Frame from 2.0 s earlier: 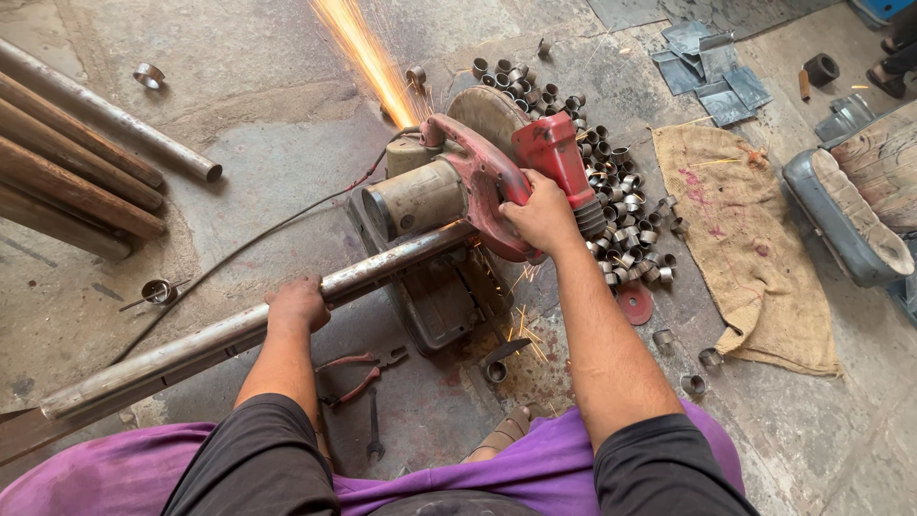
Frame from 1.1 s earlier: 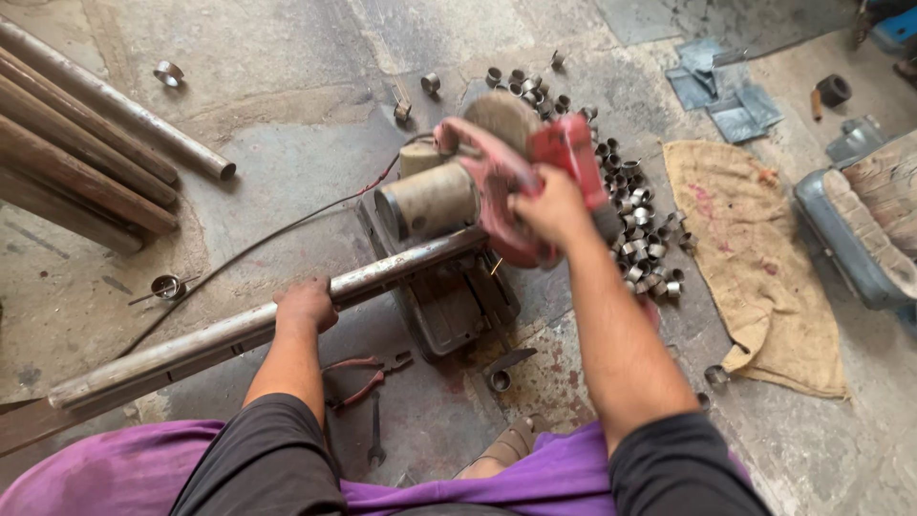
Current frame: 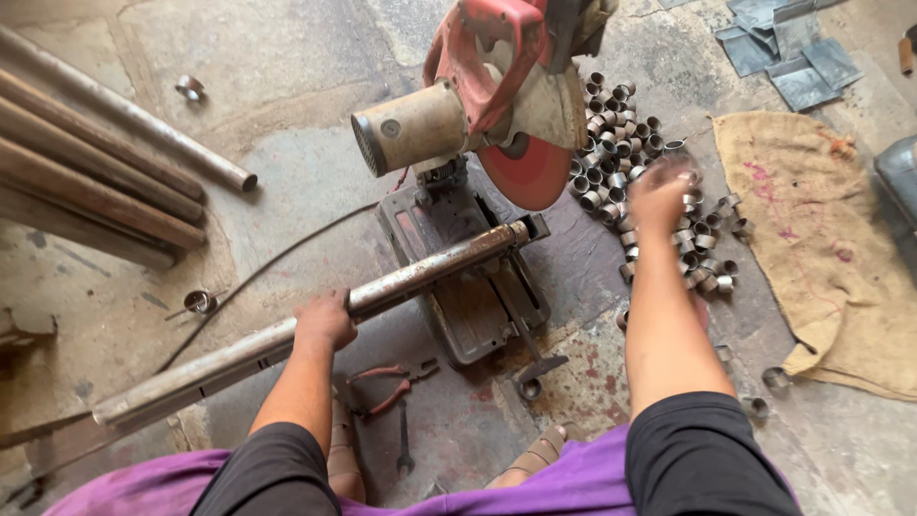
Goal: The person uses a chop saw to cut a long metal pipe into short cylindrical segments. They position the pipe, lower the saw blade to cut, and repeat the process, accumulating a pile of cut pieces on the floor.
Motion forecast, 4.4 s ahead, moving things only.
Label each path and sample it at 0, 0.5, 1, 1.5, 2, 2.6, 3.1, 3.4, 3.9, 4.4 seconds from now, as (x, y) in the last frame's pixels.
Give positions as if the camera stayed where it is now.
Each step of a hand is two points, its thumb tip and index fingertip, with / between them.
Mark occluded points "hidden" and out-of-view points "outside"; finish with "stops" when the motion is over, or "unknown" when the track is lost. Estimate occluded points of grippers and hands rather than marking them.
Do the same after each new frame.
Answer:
red chop saw: (484, 103) (484, 103) (484, 103) (484, 103) (484, 103) (480, 101) (499, 131) (495, 137) (495, 144) (497, 153)
right hand: (657, 177)/(675, 169) (542, 268)/(530, 259) (628, 278)/(628, 282) (603, 283)/(604, 280) (666, 207)/(666, 206) (502, 19)/outside (512, 93)/(546, 73) (509, 124)/(515, 68) (510, 139)/(512, 130) (513, 156)/(515, 144)

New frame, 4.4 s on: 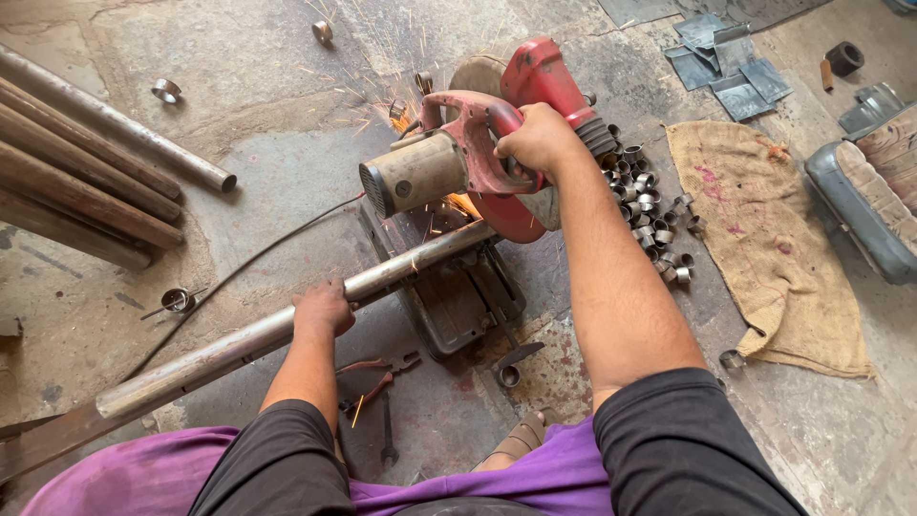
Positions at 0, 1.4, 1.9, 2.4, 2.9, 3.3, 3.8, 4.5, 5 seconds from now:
red chop saw: (480, 155) (482, 156) (483, 158) (485, 158) (485, 160) (485, 163) (485, 165) (487, 172) (490, 175)
right hand: (499, 152)/(500, 141) (503, 159)/(505, 146) (503, 160)/(506, 146) (504, 162)/(507, 149) (506, 165)/(507, 151) (507, 169)/(507, 155) (509, 176)/(511, 161) (513, 186)/(515, 167) (514, 193)/(516, 172)

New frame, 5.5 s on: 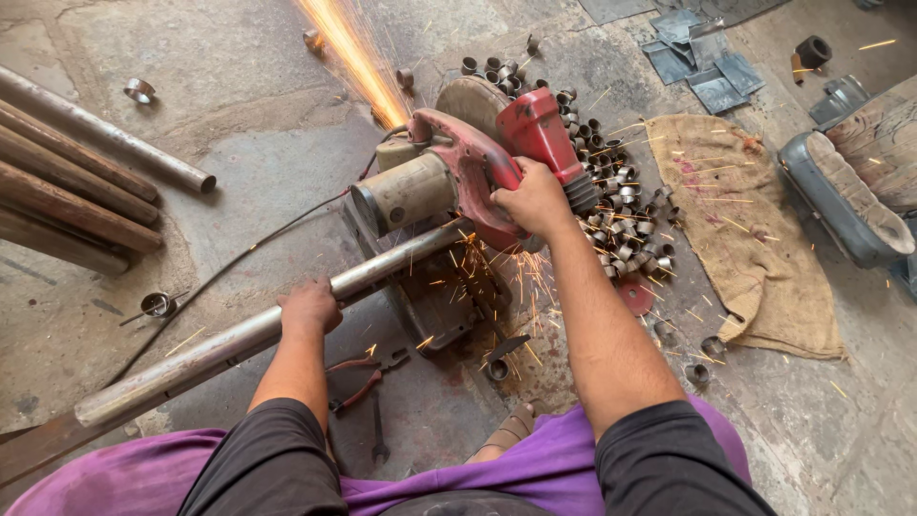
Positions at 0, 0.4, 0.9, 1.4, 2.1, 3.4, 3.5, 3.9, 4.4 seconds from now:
red chop saw: (473, 175) (472, 176) (472, 179) (470, 180) (471, 181) (453, 116) (453, 112) stops
long metal pipe: (275, 321) (274, 320) (271, 321) (270, 321) (271, 321) (288, 314) (292, 312) (306, 315) (306, 319)
left hand: (338, 306)/(323, 284) (340, 305)/(324, 285) (339, 304)/(323, 285) (335, 305)/(323, 285) (331, 306)/(323, 286) (326, 312)/(320, 289) (328, 312)/(322, 288) (327, 320)/(322, 297) (327, 326)/(320, 306)
right hand: (495, 196)/(500, 174) (494, 201)/(500, 180) (495, 206)/(500, 181) (494, 208)/(501, 183) (497, 212)/(505, 187) (467, 62)/(470, 43) (466, 57)/(470, 34) (403, 360)/(387, 350) (394, 374)/(387, 367)

